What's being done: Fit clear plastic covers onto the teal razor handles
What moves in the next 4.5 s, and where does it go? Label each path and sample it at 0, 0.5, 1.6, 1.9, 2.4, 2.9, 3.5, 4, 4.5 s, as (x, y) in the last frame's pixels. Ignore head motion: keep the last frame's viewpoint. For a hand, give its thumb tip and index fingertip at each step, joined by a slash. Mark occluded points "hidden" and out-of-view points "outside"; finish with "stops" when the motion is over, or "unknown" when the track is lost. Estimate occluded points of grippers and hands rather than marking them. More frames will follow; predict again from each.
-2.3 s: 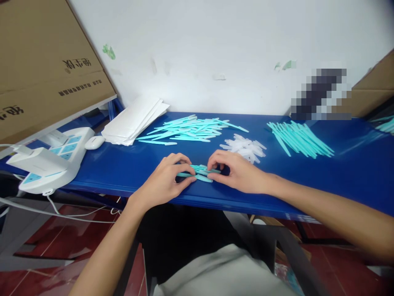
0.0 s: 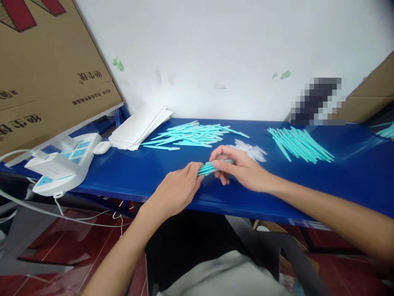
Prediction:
bundle of teal razors: (207, 169) (207, 168) (211, 167) (210, 168) (208, 168) (214, 174) (216, 171) (214, 168) (212, 162)
left hand: (203, 177)/(203, 169) (205, 176)/(204, 176) (205, 174)/(205, 166) (206, 177)/(203, 172) (206, 180)/(201, 179) (214, 181)/(209, 178) (215, 184)/(203, 186) (207, 167)/(199, 189) (208, 164)/(204, 178)
right hand: (211, 164)/(211, 164) (209, 162)/(212, 166) (218, 157)/(217, 157) (217, 160)/(215, 156) (214, 162)/(212, 165) (213, 161)/(214, 166) (226, 148)/(231, 156) (216, 152)/(223, 157) (212, 149)/(217, 156)

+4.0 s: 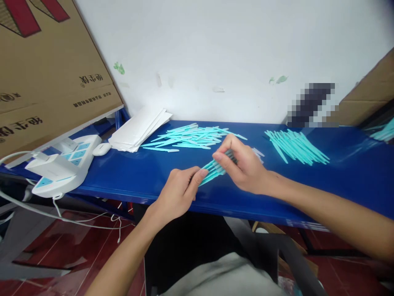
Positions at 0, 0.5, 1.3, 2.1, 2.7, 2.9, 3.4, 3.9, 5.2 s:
left hand: (206, 169)/(198, 191) (206, 166)/(202, 180) (204, 162)/(204, 180) (203, 165)/(199, 181) (204, 164)/(196, 184) (203, 162)/(197, 186) (202, 163)/(201, 181) (205, 164)/(197, 182) (208, 171)/(200, 187)
right hand: (214, 155)/(221, 159) (211, 151)/(215, 158) (213, 155)/(213, 171) (219, 151)/(220, 166) (214, 158)/(216, 169) (217, 156)/(223, 169) (216, 153)/(223, 166) (215, 154)/(221, 167) (215, 157)/(225, 170)

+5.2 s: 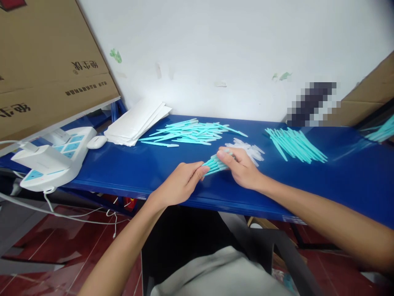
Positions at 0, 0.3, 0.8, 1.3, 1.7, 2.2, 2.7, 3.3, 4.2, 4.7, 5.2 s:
bundle of teal razors: (214, 164) (215, 164) (215, 161) (206, 155) (207, 154) (206, 154) (203, 146) (243, 138) (288, 141) hidden hidden
bunch of clear plastic covers: hidden hidden (231, 151) (273, 116) (242, 141) (241, 144) hidden hidden hidden hidden hidden
left hand: (210, 167)/(201, 182) (209, 166)/(201, 181) (208, 162)/(199, 180) (196, 157)/(188, 173) (198, 158)/(190, 175) (198, 157)/(191, 175) (206, 159)/(199, 170) (238, 146)/(229, 136) (208, 159)/(210, 164) (206, 159)/(209, 165) (207, 160)/(208, 174)
right hand: (217, 151)/(227, 166) (220, 150)/(231, 166) (222, 145)/(229, 164) (280, 96)/(275, 123) (240, 135)/(253, 147) (239, 139)/(246, 145) (237, 143)/(240, 148) (238, 146)/(235, 153) (282, 143)/(299, 149) (277, 153)/(285, 154) (243, 134)/(247, 134)

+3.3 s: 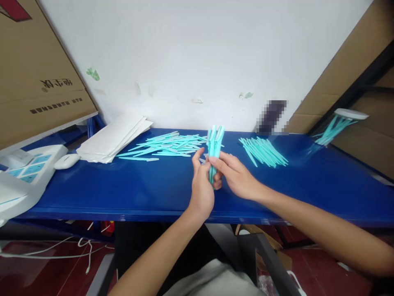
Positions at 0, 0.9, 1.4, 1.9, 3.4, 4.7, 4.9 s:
bundle of teal razors: (214, 151) (257, 150) hidden hidden hidden hidden hidden
bundle of teal razors: hidden hidden hidden hidden (149, 148) (169, 170) (161, 164)
single teal razor: hidden hidden hidden hidden (147, 175) (175, 194) (175, 194)
single teal razor: hidden hidden hidden hidden (148, 170) (176, 184) (176, 184)
left hand: (210, 159)/(204, 149) (184, 172)/(188, 177) (183, 173)/(187, 178) (183, 174)/(186, 187) (151, 154)/(147, 150) (168, 173)/(175, 167) (158, 169)/(163, 162)
right hand: (207, 160)/(207, 165) (253, 152)/(267, 156) (249, 161)/(256, 161) (219, 145)/(224, 145) (165, 174)/(167, 173) (198, 168)/(192, 167) (200, 168)/(195, 166)

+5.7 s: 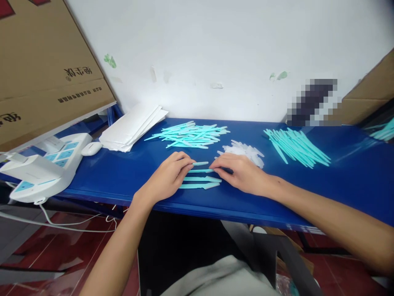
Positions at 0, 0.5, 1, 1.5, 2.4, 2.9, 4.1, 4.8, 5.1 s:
bundle of teal razors: (195, 168) (195, 168) (196, 171) (197, 172) (198, 179) (198, 179) (199, 175) (198, 178) (195, 171)
left hand: (194, 166)/(198, 167) (194, 166)/(199, 167) (196, 168)/(199, 167) (205, 192)/(202, 170) (207, 190)/(207, 172) (203, 185)/(188, 180) (201, 180)/(195, 181) (197, 180)/(189, 191) (191, 175)/(183, 179)
right hand: (215, 171)/(209, 171) (213, 180)/(215, 181) (214, 179)/(212, 178) (214, 179)/(214, 180) (212, 177)/(211, 176) (213, 178)/(215, 179) (212, 176)/(204, 174) (218, 179)/(200, 180) (210, 183)/(195, 164)

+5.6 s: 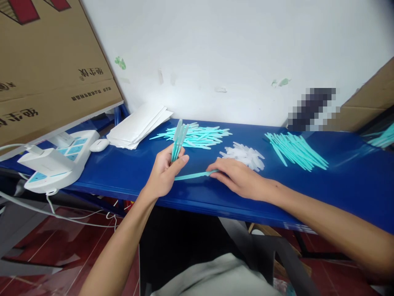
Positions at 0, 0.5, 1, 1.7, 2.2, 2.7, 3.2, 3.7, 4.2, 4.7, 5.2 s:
bundle of teal razors: (179, 141) (202, 154) (210, 161) (220, 175) (224, 174) (224, 170) (230, 176) (231, 175) (220, 168) (207, 159) (200, 162)
single teal razor: (195, 175) (214, 163) hidden hidden hidden hidden hidden hidden hidden hidden hidden
bunch of clear plastic covers: hidden hidden hidden hidden hidden hidden hidden (241, 158) (241, 152) (241, 149) (244, 153)
left hand: (189, 154)/(179, 161) (201, 162)/(193, 172) (208, 166)/(205, 175) (223, 166)/(239, 191) (229, 171)/(239, 194) (229, 171)/(232, 192) (235, 176)/(229, 200) (235, 178)/(227, 200) (225, 175)/(213, 195) (219, 164)/(205, 182) (214, 156)/(212, 177)
right hand: (212, 175)/(206, 174) (217, 161)/(215, 159) (218, 163)/(217, 157) (228, 150)/(235, 169) (232, 154)/(234, 169) (231, 155)/(236, 170) (229, 155)/(243, 173) (233, 152)/(240, 175) unknown

